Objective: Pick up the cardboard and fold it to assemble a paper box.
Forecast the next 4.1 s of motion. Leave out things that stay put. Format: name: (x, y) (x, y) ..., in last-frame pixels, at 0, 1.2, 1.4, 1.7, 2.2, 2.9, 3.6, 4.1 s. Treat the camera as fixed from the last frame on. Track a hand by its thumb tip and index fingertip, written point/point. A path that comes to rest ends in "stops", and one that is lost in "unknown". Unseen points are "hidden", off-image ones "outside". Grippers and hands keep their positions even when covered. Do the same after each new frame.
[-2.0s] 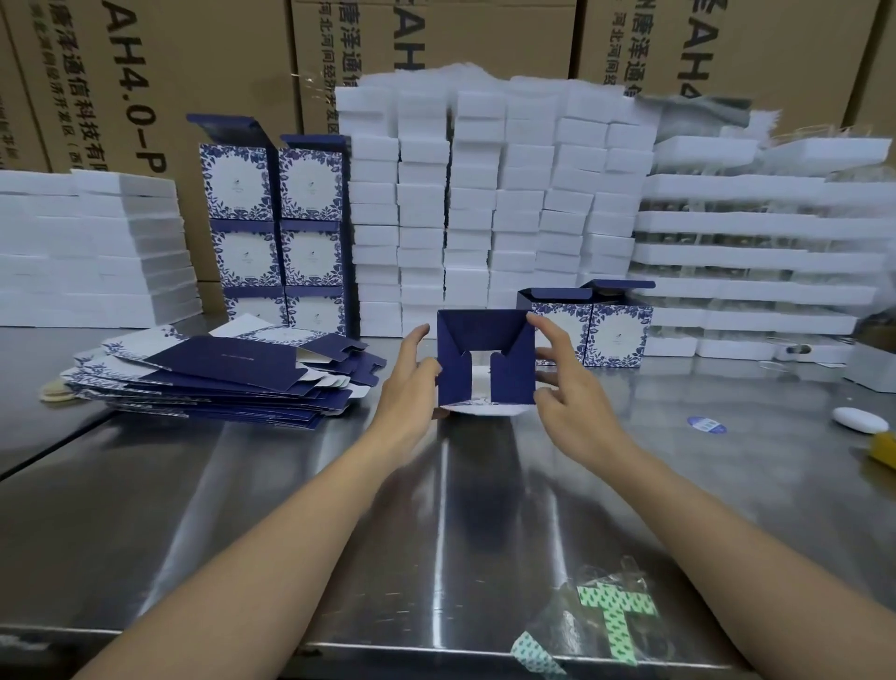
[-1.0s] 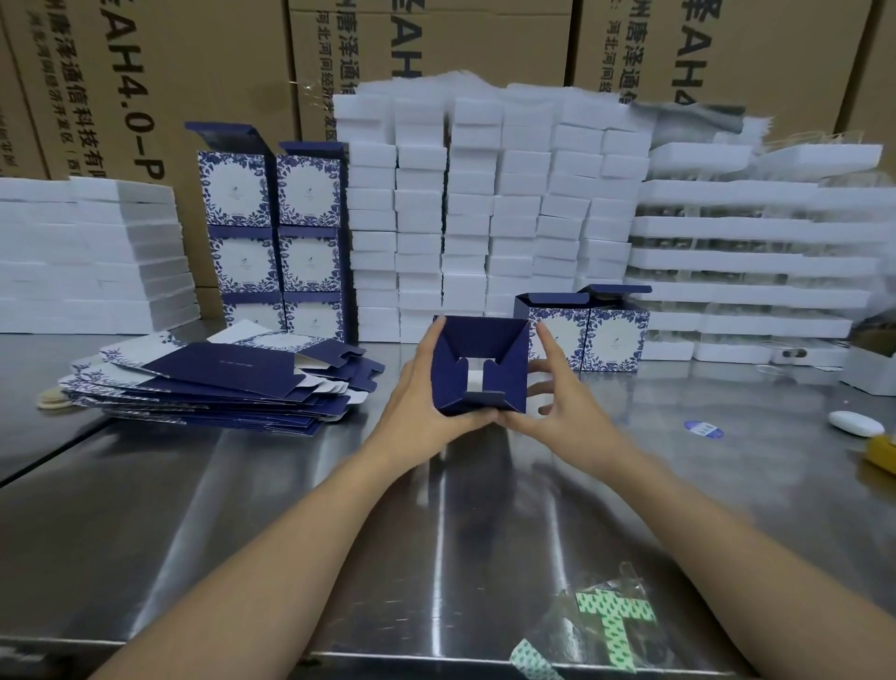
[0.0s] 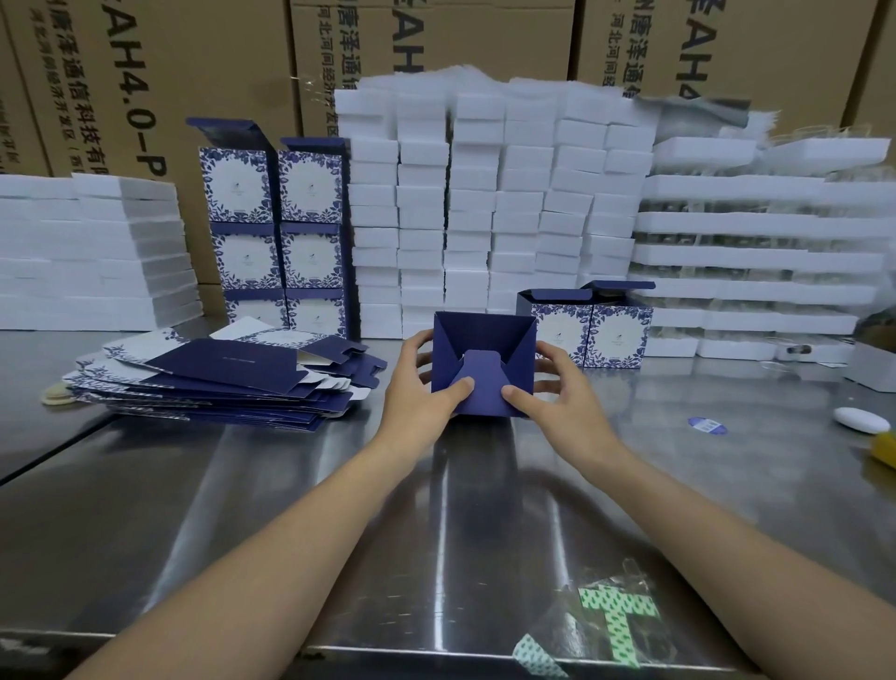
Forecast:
navy floral paper box: (483, 363) (473, 337) (481, 346) (487, 352) (479, 364) (530, 359) (559, 376) (544, 358)
left hand: (470, 378)/(437, 329) (413, 308)/(416, 305) (433, 314)/(442, 316) (443, 331)/(452, 333) (402, 336)/(410, 356) (451, 355)/(445, 386) (491, 371)/(498, 375) (504, 363)/(479, 340)
right hand: (506, 386)/(526, 344) (535, 389)/(529, 330) (534, 357)/(528, 338) (557, 328)/(536, 333) (563, 349)/(551, 355) (500, 390)/(482, 368) (530, 359)/(523, 361) (502, 356)/(517, 322)

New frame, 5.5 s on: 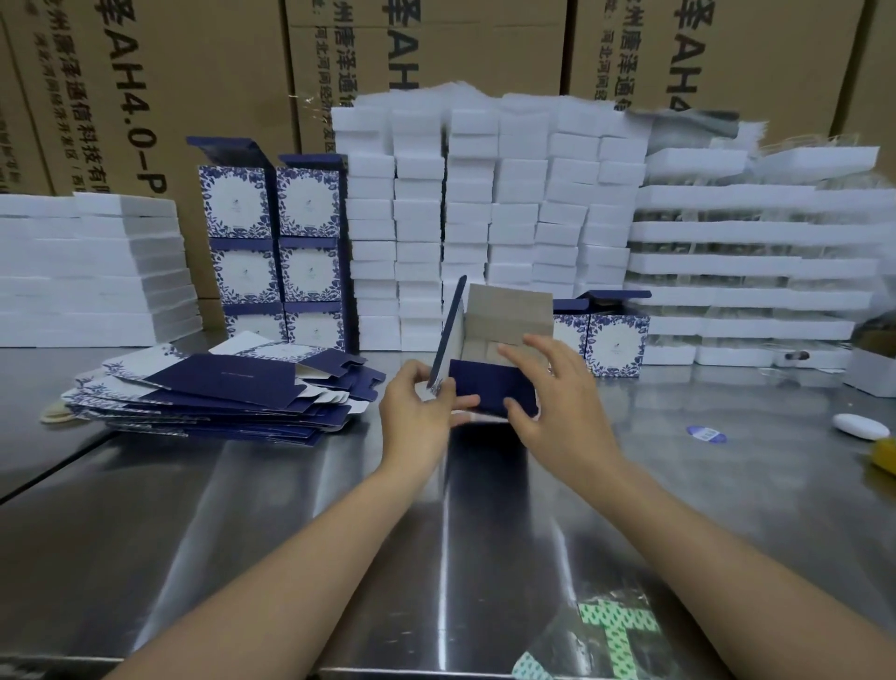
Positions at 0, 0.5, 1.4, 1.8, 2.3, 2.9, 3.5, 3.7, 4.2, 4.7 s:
navy floral paper box: (494, 358) (490, 359) (476, 344) (495, 339) (496, 340) (484, 342) (471, 338) (470, 340) (468, 340) (473, 333)
left hand: (446, 377)/(435, 369) (444, 370)/(441, 368) (445, 385)/(463, 415) (469, 380)/(496, 420) (465, 392)/(479, 430) (459, 400)/(475, 435) (426, 388)/(465, 392) (426, 388)/(466, 386) (417, 383)/(455, 386) (447, 378)/(489, 411)
right hand: (511, 402)/(506, 351) (505, 375)/(505, 404) (468, 401)/(469, 423) (487, 402)/(484, 418) (476, 400)/(475, 424) (476, 403)/(474, 424) (487, 397)/(486, 419) (491, 401)/(486, 421) (487, 400)/(471, 422) (488, 396)/(478, 417)

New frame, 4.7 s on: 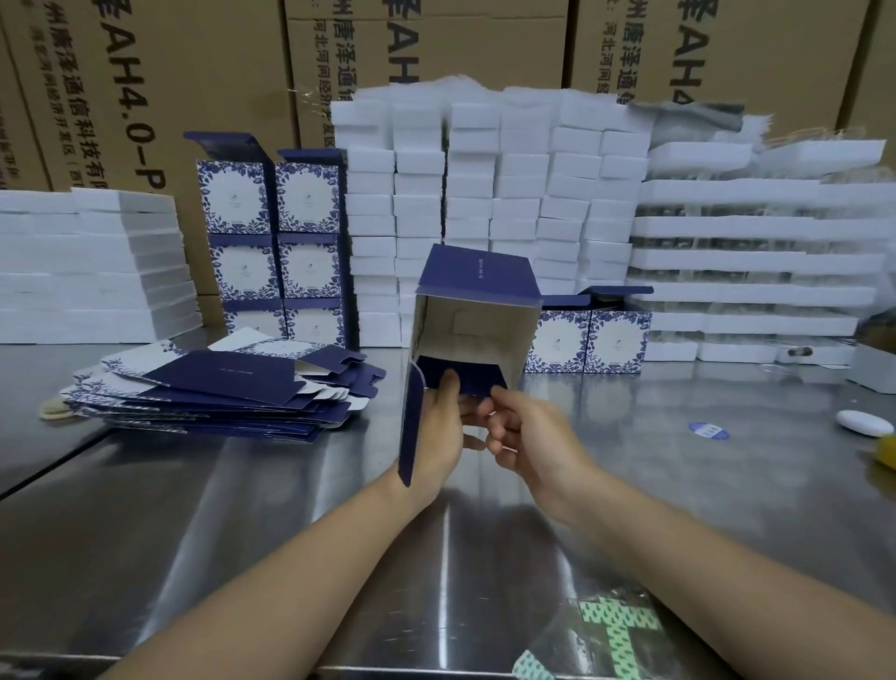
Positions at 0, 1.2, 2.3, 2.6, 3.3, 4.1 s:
navy floral paper box: (473, 329) (480, 368) (507, 391) (511, 386) (511, 336) (490, 329)
left hand: (447, 375)/(490, 408) (457, 397)/(470, 420) (488, 405)/(445, 444) (467, 376)/(431, 409) (486, 395)/(492, 413) (458, 382)/(457, 410)
right hand: (489, 393)/(479, 414) (536, 340)/(538, 308) (522, 392)/(546, 389) (542, 400)/(555, 421) (499, 380)/(516, 413) (517, 383)/(519, 407)

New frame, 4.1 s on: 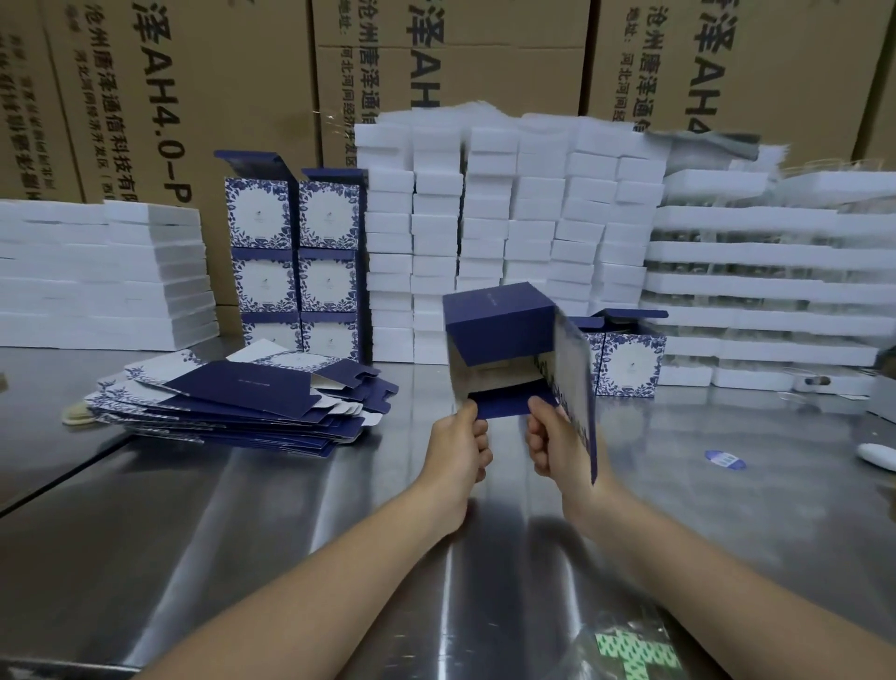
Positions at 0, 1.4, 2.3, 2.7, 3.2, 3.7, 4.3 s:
navy floral paper box: (507, 351) (523, 347) (496, 362) (513, 394) (505, 427) stops
left hand: (473, 402)/(472, 430) (495, 405)/(488, 441) (449, 361)/(448, 407) (442, 350)/(464, 335) (474, 369)/(468, 392) (486, 380)/(483, 385) (502, 395)/(500, 390)
right hand: (531, 405)/(534, 429) (520, 399)/(519, 436) (549, 400)/(554, 332) (552, 379)/(544, 378) (545, 381)/(553, 412) (531, 391)/(526, 389) (515, 394)/(512, 392)

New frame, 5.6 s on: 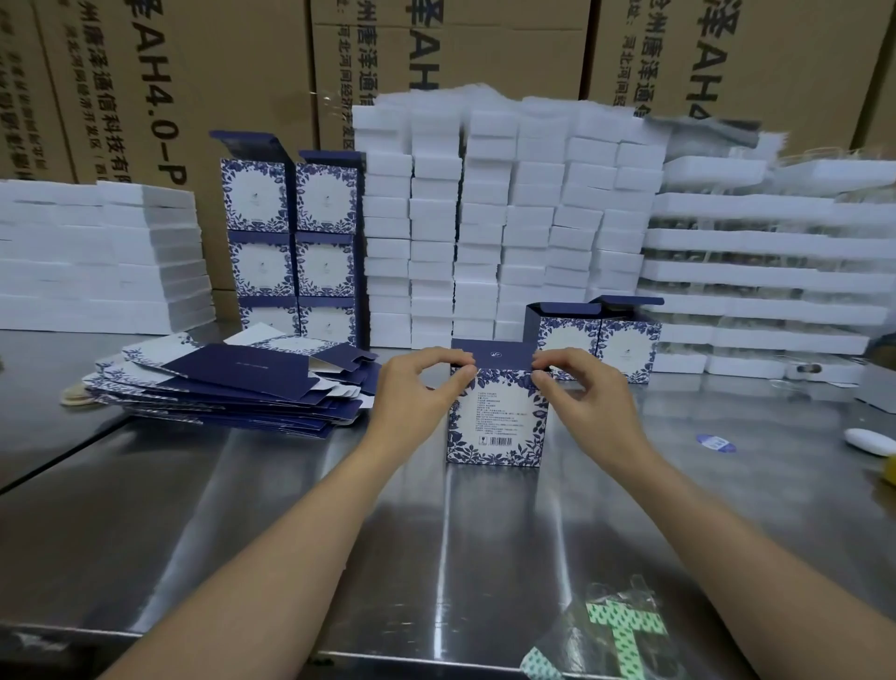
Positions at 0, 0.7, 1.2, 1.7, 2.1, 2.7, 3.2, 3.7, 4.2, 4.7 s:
navy floral paper box: (496, 407) (494, 400) (489, 405) (504, 401) (519, 396) (507, 394) (506, 391) (504, 394) (503, 394) (504, 403)
left hand: (469, 370)/(471, 365) (455, 365)/(460, 358) (495, 371)/(488, 364) (449, 346)/(480, 346) (503, 361)/(507, 350) (498, 352)/(502, 342) (493, 343)/(492, 332) (501, 347)/(504, 336) (481, 336)/(492, 330) (501, 351)/(504, 342)
right hand: (538, 376)/(535, 368) (550, 382)/(535, 365) (508, 368)/(509, 341) (519, 381)/(507, 366) (511, 370)/(518, 356) (519, 354)/(516, 345) (532, 341)/(535, 337) (524, 342)/(523, 337) (553, 341)/(544, 338) (528, 349)/(526, 350)

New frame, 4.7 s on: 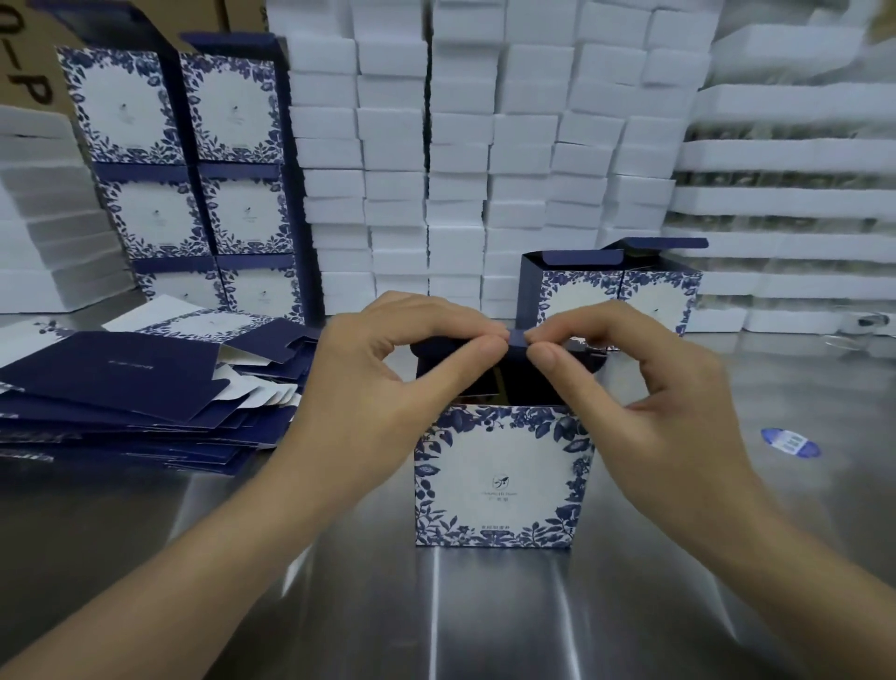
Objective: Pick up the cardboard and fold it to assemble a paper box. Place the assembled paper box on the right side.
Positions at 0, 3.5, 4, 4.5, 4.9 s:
navy floral paper box: (501, 446) (686, 186) (666, 198) stops
right hand: (543, 347)/(539, 347) (640, 187)/(720, 149) (643, 203)/(725, 127) (600, 419)/(600, 429) (594, 430)/(603, 413)

